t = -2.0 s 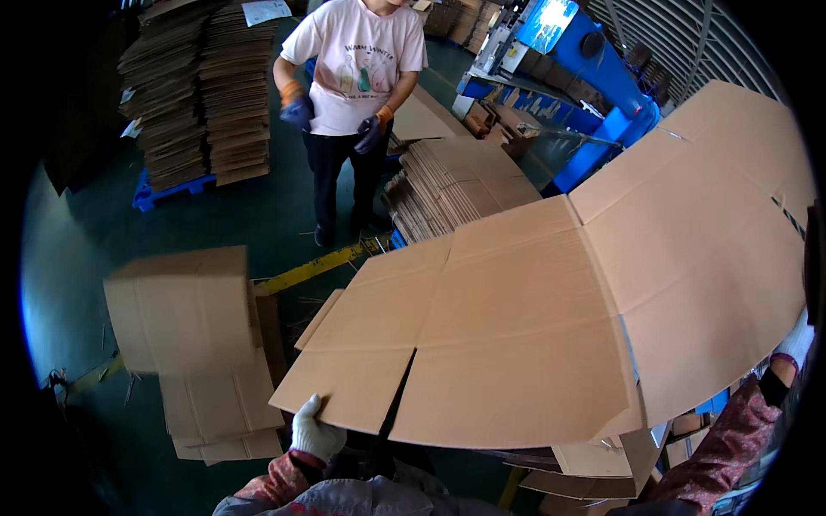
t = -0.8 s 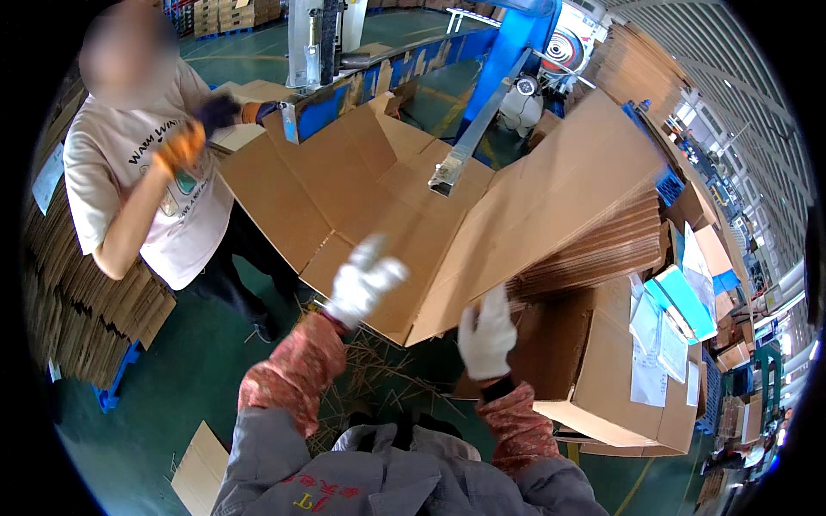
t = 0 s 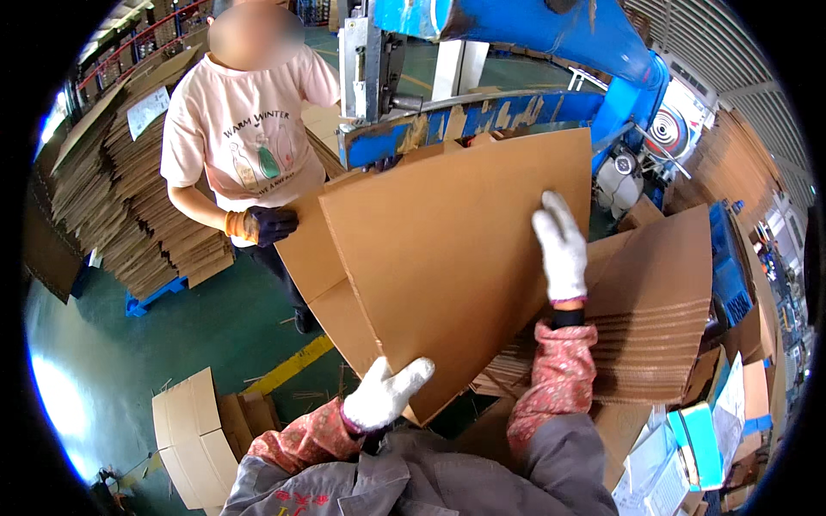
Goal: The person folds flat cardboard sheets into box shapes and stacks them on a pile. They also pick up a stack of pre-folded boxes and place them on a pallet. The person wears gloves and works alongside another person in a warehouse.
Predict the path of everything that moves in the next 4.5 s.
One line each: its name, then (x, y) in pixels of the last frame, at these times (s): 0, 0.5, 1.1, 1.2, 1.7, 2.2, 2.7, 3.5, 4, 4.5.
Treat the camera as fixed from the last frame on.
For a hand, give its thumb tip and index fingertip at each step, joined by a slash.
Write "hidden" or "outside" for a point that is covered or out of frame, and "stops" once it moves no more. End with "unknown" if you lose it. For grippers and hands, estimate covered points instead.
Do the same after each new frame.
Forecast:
brown cardboard box blank: (445, 264) (443, 257) (416, 218) (403, 227) (420, 219) (409, 215) (409, 215) (409, 215) (343, 271) (258, 371)
thin cardboard scrap strip: hidden hidden (485, 325) (485, 325) (383, 385) hidden hidden hidden hidden hidden
left hand: (423, 360)/(427, 339) (375, 319)/(400, 303) (276, 238)/(308, 217) (254, 256)/(304, 237) (244, 304)/(316, 302) (218, 319)/(262, 322) (279, 352)/(319, 331) (321, 399)/(322, 356) (320, 457)/(317, 437) (179, 485)/(188, 468)
right hand: (546, 215)/(553, 199) (512, 249)/(519, 209) (467, 176)/(468, 155) (488, 189)/(483, 169) (409, 408)/(419, 398) (697, 341)/(660, 341) (673, 181)/(661, 196) (630, 200)/(623, 197) (562, 215)/(552, 196) (338, 342)/(345, 338)

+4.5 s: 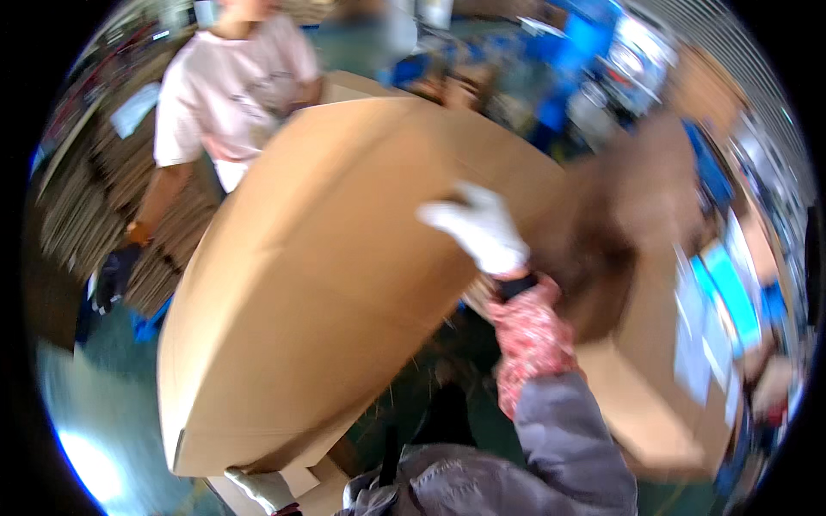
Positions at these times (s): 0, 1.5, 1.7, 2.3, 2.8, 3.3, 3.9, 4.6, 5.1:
brown cardboard box blank: (342, 277) outside outside (620, 501) hidden hidden hidden hidden hidden
brown cardboard box blank: hidden hidden hidden (526, 244) (484, 176) (486, 102) (475, 169) (477, 106) (477, 106)
small bunch of cardboard slivers: hidden hidden hidden hidden hidden hidden (477, 186) (536, 203) hidden
left hand: (238, 465)/(246, 443) outside outside (496, 432)/(463, 400) (560, 263)/(546, 250) (465, 116)/(486, 127) (420, 171)/(421, 173) (524, 220)/(521, 214) (375, 400)/(369, 405)
right hand: (446, 207)/(445, 210) outside outside (571, 510)/(569, 505) (627, 240)/(615, 217) (533, 111)/(534, 88) (662, 133)/(645, 129) (689, 189)/(684, 205) (637, 102)/(631, 99)

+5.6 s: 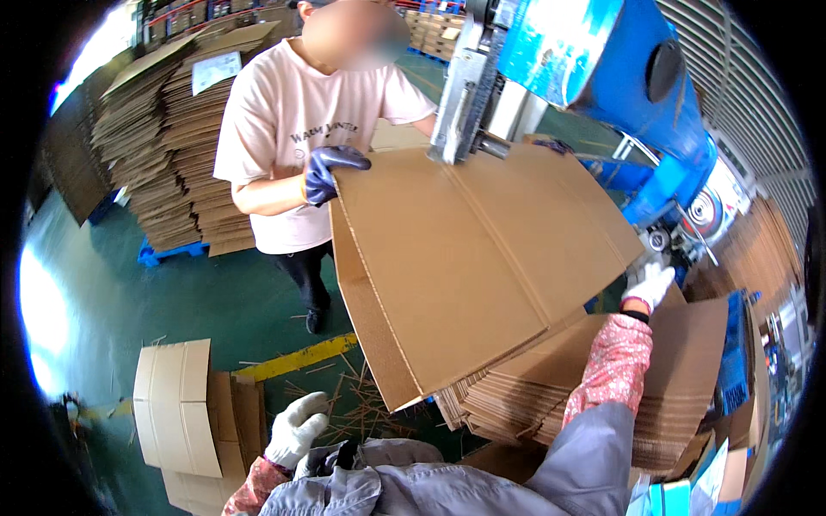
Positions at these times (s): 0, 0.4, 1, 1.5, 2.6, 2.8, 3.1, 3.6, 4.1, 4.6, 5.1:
brown cardboard box blank: (471, 258) (402, 274) (220, 343) (154, 434) (221, 402) stops
brown cardboard box blank: hidden hidden hidden (547, 346) (547, 346) (547, 346) (547, 346) (563, 339) (567, 338) (541, 335) (549, 336)
left hand: (321, 419)/(323, 400) (339, 454)/(324, 413) (194, 449)/(168, 435) (243, 504)/(236, 502) (396, 399)/(399, 377) (387, 395)/(389, 374) (359, 381)/(363, 365) (354, 371)/(361, 355) (343, 373)/(350, 356) (337, 385)/(340, 366) (287, 413)/(293, 396)
right hand: (669, 271)/(667, 266) (654, 266)/(637, 255) (430, 349)/(436, 339) (341, 453)/(340, 457) (491, 421)/(489, 430) (503, 420)/(501, 424) (511, 412)/(512, 412) (588, 381)/(596, 386) (617, 369)/(629, 383) (643, 323)/(644, 334) (667, 348)/(659, 352)

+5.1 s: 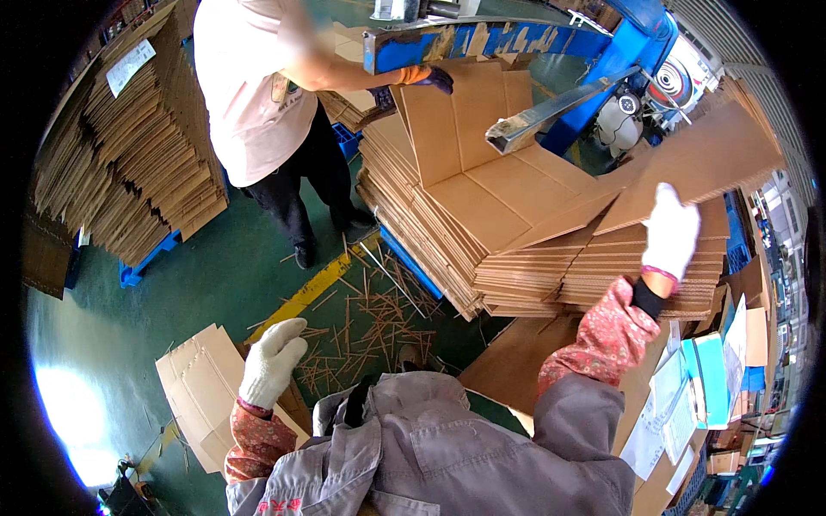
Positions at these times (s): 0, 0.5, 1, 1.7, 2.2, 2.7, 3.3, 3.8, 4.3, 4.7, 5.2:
brown cardboard box blank: (542, 193) (546, 230) (443, 222) (464, 176) (447, 133) (416, 128) (416, 128) (416, 128) (416, 128) (416, 128) (383, 160)
left hand: (300, 346)/(300, 325) (338, 365)/(341, 344) (477, 363)/(452, 297) (463, 291)/(467, 263) (399, 209)/(421, 201) (248, 295)/(292, 279) (330, 310)/(339, 290) (363, 308)/(361, 283) (380, 319)/(363, 281) (333, 363)/(313, 319) (364, 388)/(336, 347)
right hand: (669, 185)/(661, 191) (707, 275)/(709, 265) (491, 247)/(576, 217) (555, 154)/(564, 132) (503, 102)/(516, 81) (540, 55)/(521, 45) (626, 106)/(606, 103) unknown

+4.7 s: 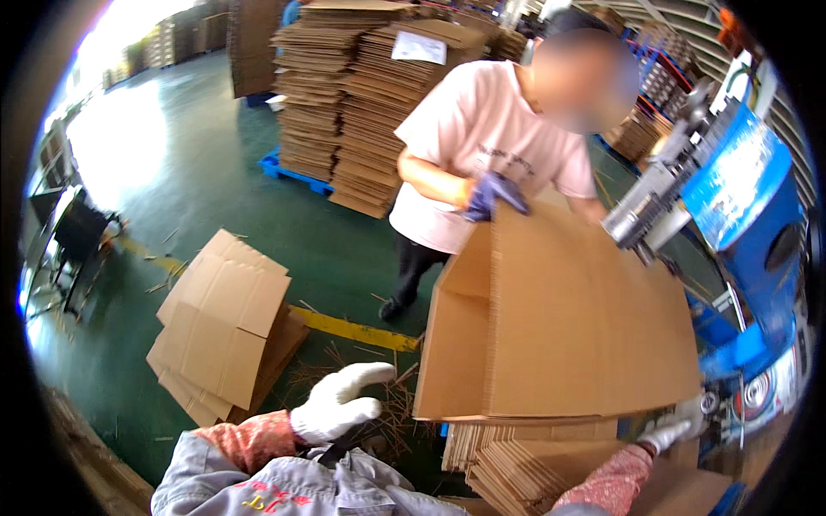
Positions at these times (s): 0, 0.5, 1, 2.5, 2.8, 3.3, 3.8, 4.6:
brown cardboard box blank: (561, 316) (521, 322) (258, 270) (289, 320) stops
brown cardboard box blank: hidden hidden (506, 357) (506, 357) (553, 405) (561, 387) (578, 387) (578, 348)
left hand: (382, 410)/(390, 371) (368, 439)/(378, 399) (153, 287)/(138, 276) (389, 356)/(399, 346) (425, 384)/(441, 366) (529, 461)/(553, 439) (527, 459)/(534, 443) (439, 314)/(478, 345)
right hand: (689, 421)/(676, 411) (659, 415)/(647, 398) (394, 396)/(397, 386) (524, 487)/(528, 484) (548, 480)/(546, 479) (511, 447)/(518, 436) (632, 435)/(658, 419) (643, 352)/(657, 343)

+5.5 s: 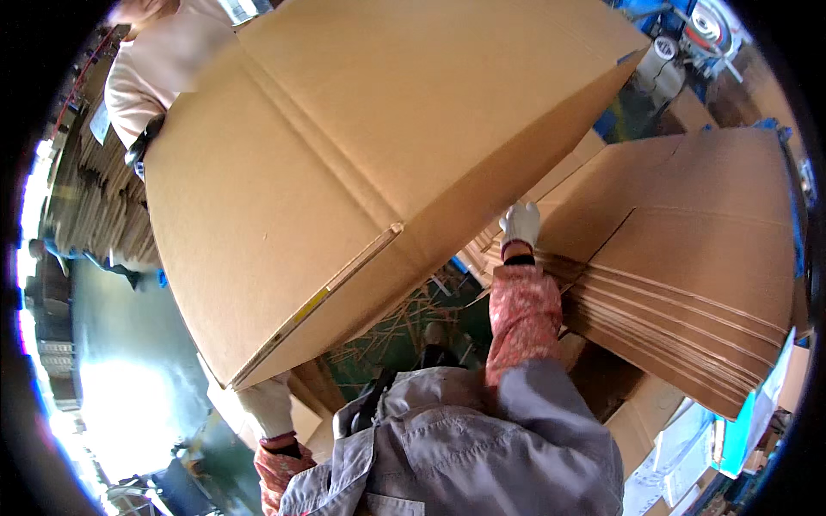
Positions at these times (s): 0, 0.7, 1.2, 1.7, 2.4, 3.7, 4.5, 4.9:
brown cardboard box blank: (374, 168) (374, 168) (374, 168) (383, 140) (259, 295) (249, 391) stops
brown cardboard box blank: (658, 219) (658, 219) (658, 219) (658, 219) (658, 219) (658, 219) (448, 159) (451, 147)
left hand: (239, 364)/(252, 351) (297, 372)/(288, 360) (248, 343)/(272, 315) (295, 432)/(299, 348) (204, 456)/(197, 455) (281, 388)/(283, 387) (471, 322)/(455, 259) (248, 307)/(314, 246)
right hand: (514, 204)/(523, 201) (426, 322)/(428, 317) (664, 151)/(654, 140) (660, 91)/(628, 58) (360, 337)/(357, 327) (471, 250)/(472, 253) (468, 310)/(490, 277) (595, 136)/(602, 75)

